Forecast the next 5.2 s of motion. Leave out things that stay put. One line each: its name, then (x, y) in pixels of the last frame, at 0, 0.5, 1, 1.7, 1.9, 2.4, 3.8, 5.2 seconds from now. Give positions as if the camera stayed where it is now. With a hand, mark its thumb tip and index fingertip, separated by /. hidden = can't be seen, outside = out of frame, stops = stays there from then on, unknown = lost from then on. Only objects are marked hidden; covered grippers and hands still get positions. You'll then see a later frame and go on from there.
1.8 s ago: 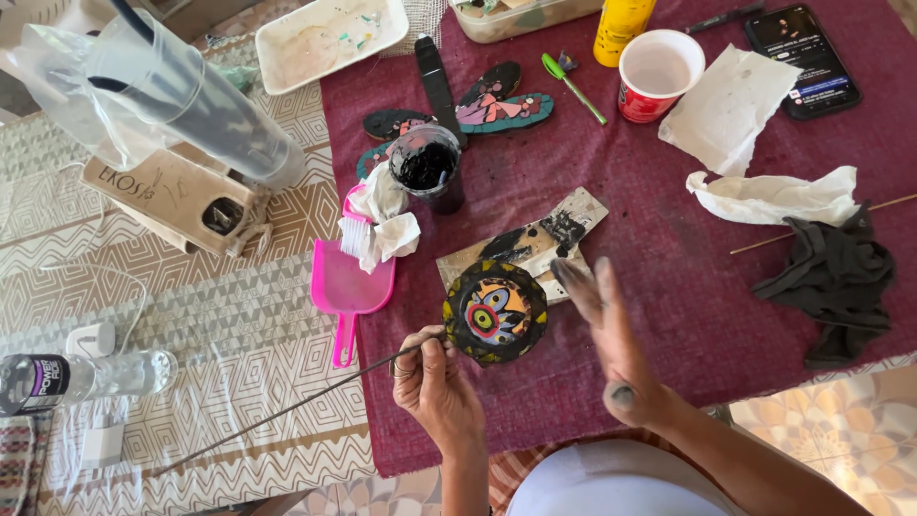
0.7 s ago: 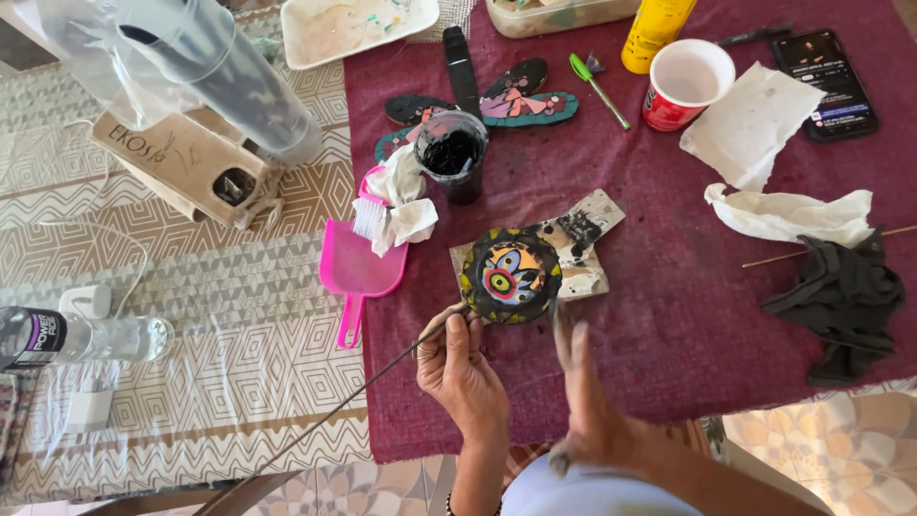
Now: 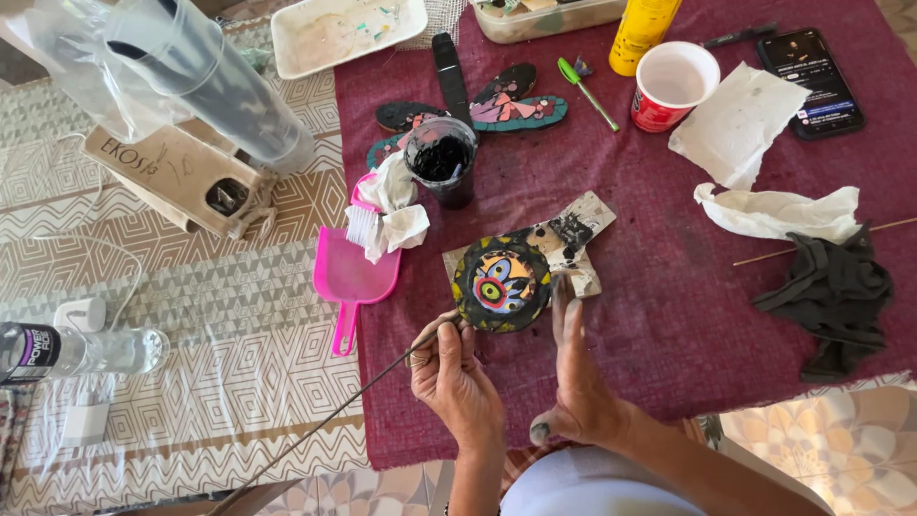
round mosaic ornament on a thin rod: (502, 284) (515, 280) (523, 287) (530, 305) (528, 306) (533, 301) (518, 311) (502, 315)
left hand: (445, 330)/(441, 325) (456, 329)/(454, 321) (482, 333)/(480, 328) (491, 336)/(493, 330) (492, 338)/(497, 333) (499, 333)/(504, 328) (469, 330)/(467, 326) (481, 328)/(478, 317)
right hand: (537, 437)/(576, 304) (544, 434)/(592, 316) (573, 439)/(599, 327) (569, 409)/(550, 358) (558, 403)/(552, 336) (578, 417)/(566, 358) (577, 449)/(574, 376) (560, 416)/(575, 384)

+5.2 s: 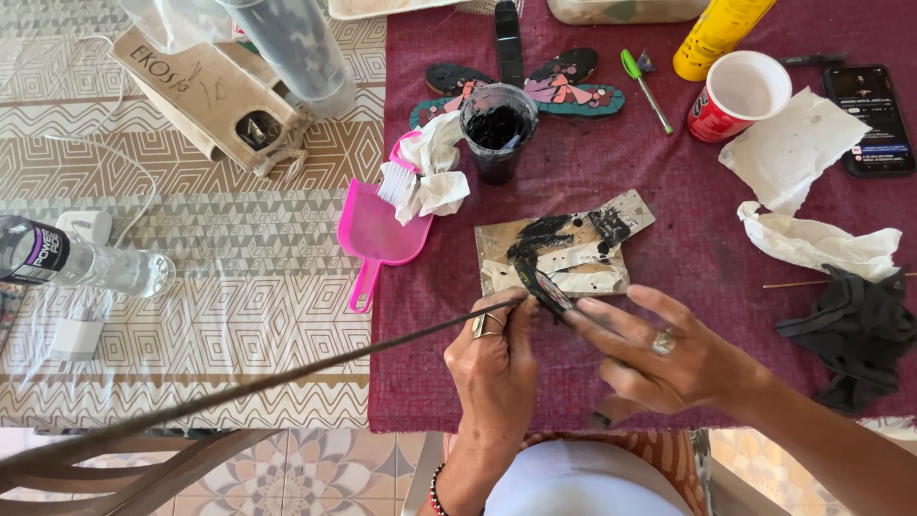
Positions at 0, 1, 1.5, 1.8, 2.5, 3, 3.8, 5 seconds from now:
left hand: (524, 303)/(523, 292) (536, 299)/(540, 291) (516, 297)/(508, 296) (516, 302)/(509, 300) (505, 314)/(506, 317) (488, 336)/(483, 335) (495, 342)/(491, 343) (478, 329)/(475, 326)
right hand: (595, 403)/(613, 374) (583, 406)/(595, 345) (629, 409)/(647, 367) (570, 411)/(586, 370) (622, 352)/(617, 325) (628, 351)/(616, 322) (619, 365)/(616, 323) (633, 395)/(623, 326)

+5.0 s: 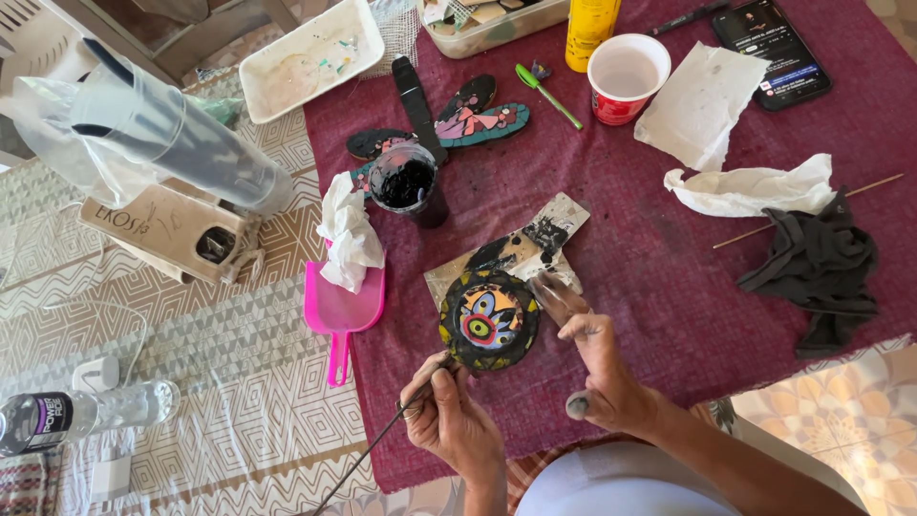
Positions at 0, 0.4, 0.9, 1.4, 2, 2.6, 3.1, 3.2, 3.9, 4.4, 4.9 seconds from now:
round mosaic ornament on a thin rod: (489, 320) (481, 318) (483, 320) (481, 317) (487, 314) (480, 319) (503, 334) (507, 336) stops
left hand: (438, 375)/(436, 372) (430, 376)/(424, 376) (432, 376)/(431, 373) (430, 376)/(429, 371) (435, 370)/(438, 365) (425, 368)/(426, 366) (449, 378)/(447, 377) (450, 378)/(449, 376) (450, 380)/(446, 378) (457, 375)/(456, 371) (458, 377)/(460, 372)
right hand: (576, 407)/(562, 337) (561, 455)/(551, 371) (568, 419)/(566, 348) (552, 448)/(565, 392) (537, 450)/(549, 379) (551, 420)/(553, 370) (582, 391)/(583, 336) (584, 391)/(584, 336) (602, 379)/(590, 318) (616, 373)/(604, 314) (616, 382)/(604, 317)

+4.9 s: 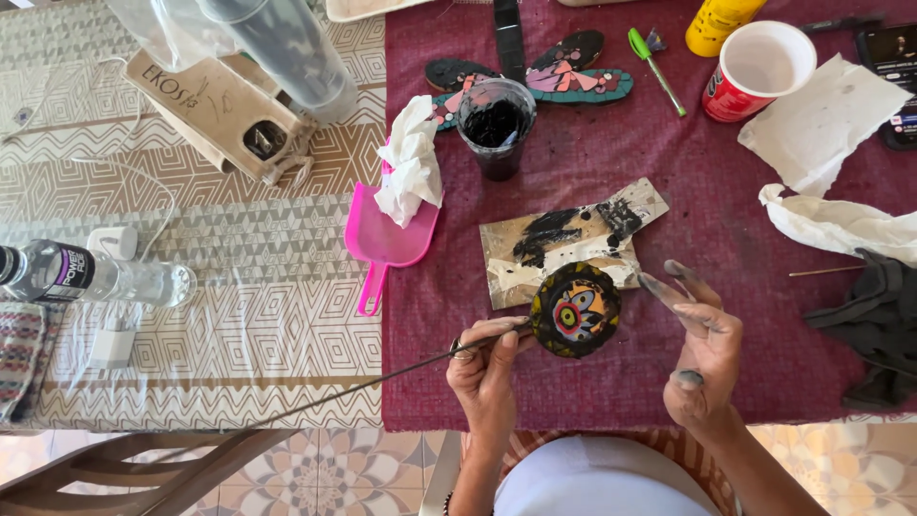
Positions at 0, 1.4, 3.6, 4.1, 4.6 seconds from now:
round mosaic ornament on a thin rod: (575, 310) (573, 318) (408, 22) (376, 71) (384, 67)
left hand: (510, 335)/(513, 330) (507, 343)/(508, 338) outside (399, 19)/(405, 28) (406, 28)/(404, 29)

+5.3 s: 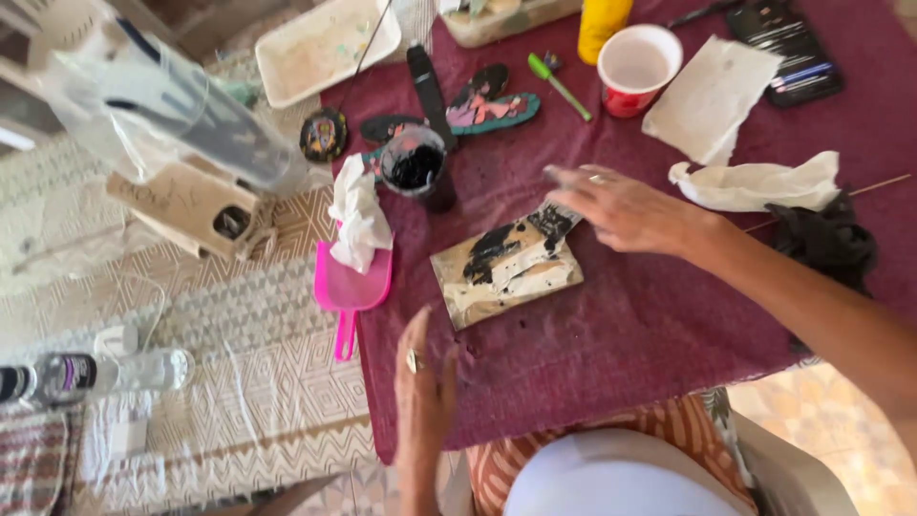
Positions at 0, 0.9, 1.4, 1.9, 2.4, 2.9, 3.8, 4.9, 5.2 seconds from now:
clear plastic cup of black paste: (418, 168) (418, 168) (416, 158) (502, 143) (666, 109) (674, 111) (674, 123) stops
paint-stained plastic card: (556, 218) (589, 268) (589, 251) (651, 246) (665, 280) (636, 281) stops
long crumpled white paper towel: (757, 185) (757, 185) (757, 185) (757, 185) (757, 185) (757, 185) (586, 303) (419, 336) (429, 327)
left hand: (450, 345)/(424, 308) (491, 339)/(467, 318) (472, 182)/(358, 150) (549, 166)/(478, 115) (691, 157)/(632, 41) (704, 147)/(626, 42) (538, 336)/(551, 277) (411, 336)/(408, 342) (415, 320)/(443, 329)
right hand: (598, 223)/(546, 195) (599, 295)/(583, 232) (599, 281)/(582, 212) (641, 279)/(669, 203) (656, 313)/(683, 249) (636, 280)/(657, 228) (590, 361)/(590, 337) (432, 436)/(403, 334) (522, 373)/(447, 311)

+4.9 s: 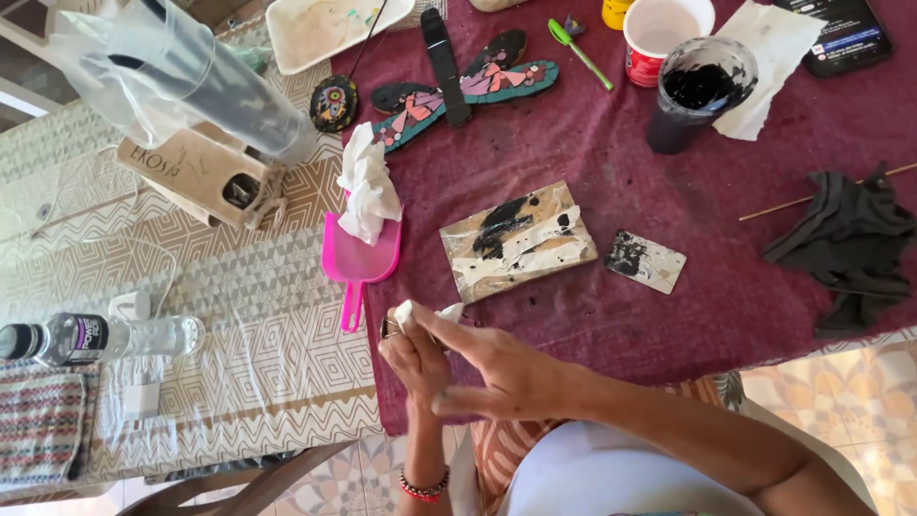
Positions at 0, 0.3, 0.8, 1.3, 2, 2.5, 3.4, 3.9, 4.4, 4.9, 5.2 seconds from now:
long crumpled white paper towel: (424, 314) (431, 303) (478, 280) (475, 298) (414, 298) (438, 290) (444, 280) stops
left hand: (416, 313)/(412, 319) (418, 296)/(448, 306) (468, 288)/(465, 254) (450, 302)/(473, 301) (405, 302)/(401, 272) (487, 283)/(496, 266) (547, 235)/(545, 236) (545, 223)/(534, 226) (542, 223)/(535, 219) (560, 227)/(559, 224) (557, 226)/(558, 231)
right hand: (431, 409)/(405, 308) (525, 349)/(451, 285) (594, 319)/(490, 252) (511, 419)/(468, 300) (587, 303)/(579, 289) (579, 273)/(585, 248) (552, 317)/(569, 305) (546, 318)/(569, 305) (568, 282)/(576, 281) (559, 232)/(580, 226) (575, 234)/(573, 224)

